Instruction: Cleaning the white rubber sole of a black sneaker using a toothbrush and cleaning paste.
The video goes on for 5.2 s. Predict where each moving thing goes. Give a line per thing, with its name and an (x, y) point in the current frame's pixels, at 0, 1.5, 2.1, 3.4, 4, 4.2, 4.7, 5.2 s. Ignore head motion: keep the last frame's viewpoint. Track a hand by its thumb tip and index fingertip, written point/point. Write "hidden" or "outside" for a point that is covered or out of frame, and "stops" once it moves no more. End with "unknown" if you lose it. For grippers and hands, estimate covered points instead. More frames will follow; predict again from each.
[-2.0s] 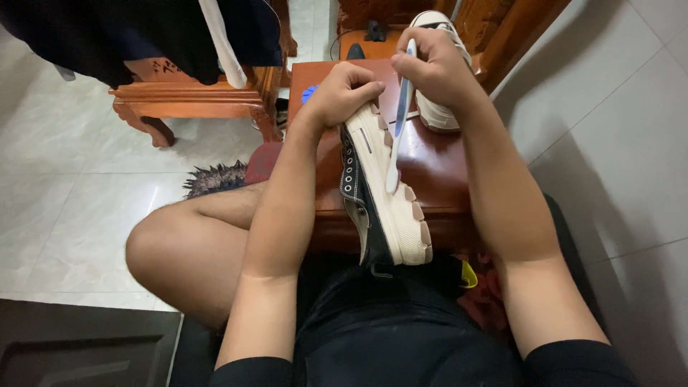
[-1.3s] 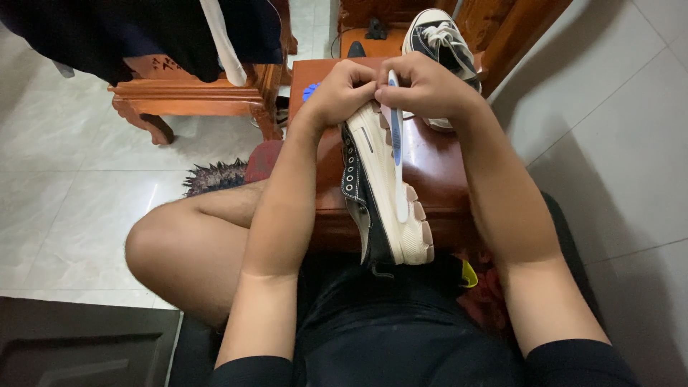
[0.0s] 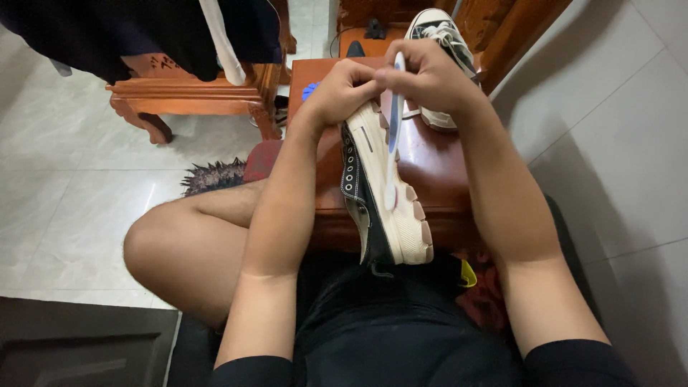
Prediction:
blue and white toothbrush: (393, 131) (389, 149) (388, 132) (402, 110) (404, 108) (397, 139) (404, 126) (402, 119)
left hand: (389, 83)/(365, 103) (378, 91)/(370, 107) (385, 84)/(371, 105) stops
right hand: (378, 76)/(390, 82) (369, 95)/(379, 99) (376, 72)/(386, 80) (398, 52)/(405, 61) (401, 49)/(408, 58) (383, 82)/(392, 88) (391, 72)/(403, 78) (390, 58)/(401, 69)

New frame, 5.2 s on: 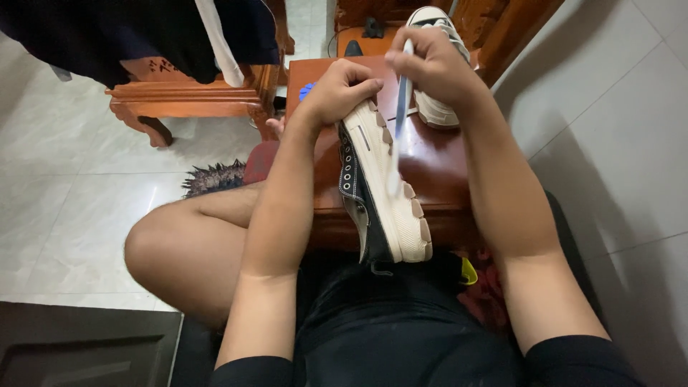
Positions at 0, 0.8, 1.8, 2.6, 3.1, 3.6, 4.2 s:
blue and white toothbrush: (400, 118) (401, 104) (389, 128) (399, 104) (403, 100) (394, 108) (399, 101)
right hand: (386, 58)/(398, 68) (399, 44)/(406, 54) (380, 70)/(391, 78) (404, 48)/(408, 58) (409, 43)/(414, 51) (392, 53)/(400, 64) (394, 36)/(407, 55)

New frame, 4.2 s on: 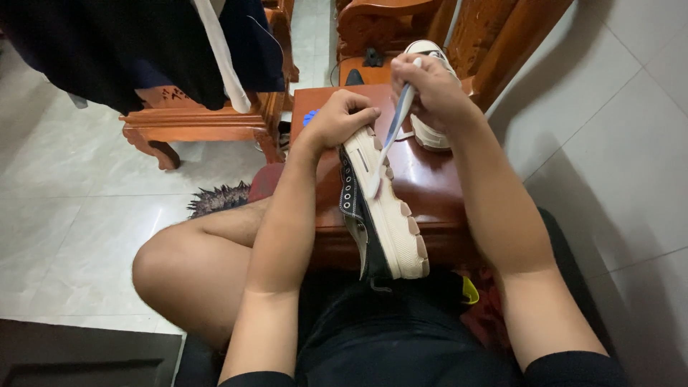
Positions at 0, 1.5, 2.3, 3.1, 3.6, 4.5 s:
blue and white toothbrush: (394, 127) (388, 131) (392, 130) (389, 140) (387, 184) (402, 192)
right hand: (389, 69)/(401, 86) (386, 73)/(395, 89) (385, 87)/(405, 84) (380, 109)/(393, 96) (368, 153)/(382, 148) (375, 162)/(392, 151)

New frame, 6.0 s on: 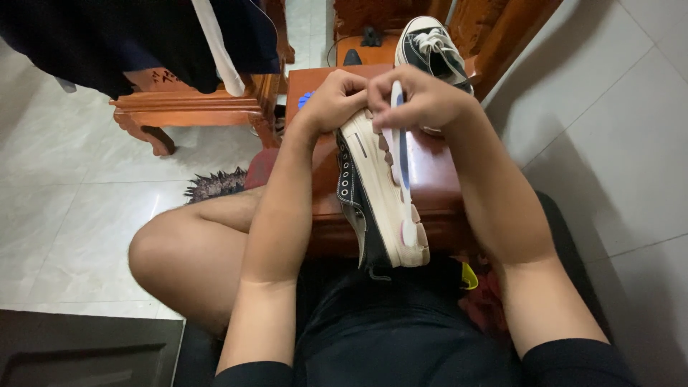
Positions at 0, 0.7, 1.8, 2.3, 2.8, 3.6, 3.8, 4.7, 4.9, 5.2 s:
blue and white toothbrush: (404, 164) (384, 170) (410, 172) (409, 168) (408, 75) (417, 48) (418, 43) (420, 36) stops
left hand: (382, 95)/(365, 112) (373, 99)/(361, 112) (375, 97)/(352, 108) (377, 95)/(352, 108) (378, 99)/(356, 111) (365, 144)/(371, 132) (374, 139)/(377, 127) (359, 157)/(373, 136) (355, 163)/(368, 138) (358, 160)/(377, 136)
right hand: (373, 123)/(392, 113) (366, 130)/(385, 120) (391, 137)/(409, 121) (389, 137)/(404, 123) (417, 27)/(437, 36) (444, 4)/(457, 32) (448, 2)/(462, 30) stops

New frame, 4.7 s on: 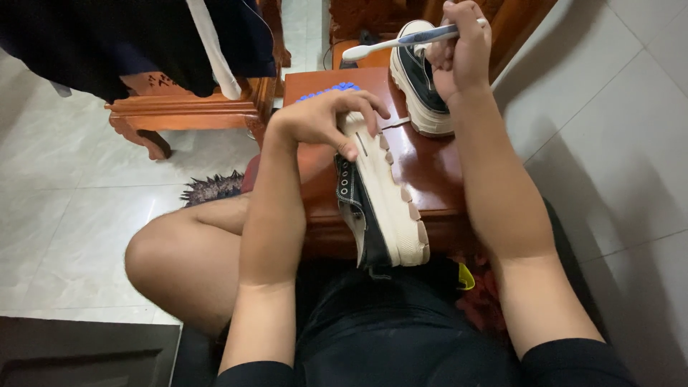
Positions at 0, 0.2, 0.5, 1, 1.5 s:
black sneaker with white sole: (377, 190) (378, 190) (380, 189) (393, 185) (404, 180)
left hand: (357, 159)/(371, 138) (353, 165)/(366, 140) (356, 162)/(375, 138) (363, 148)/(388, 118) (367, 140)/(393, 109)

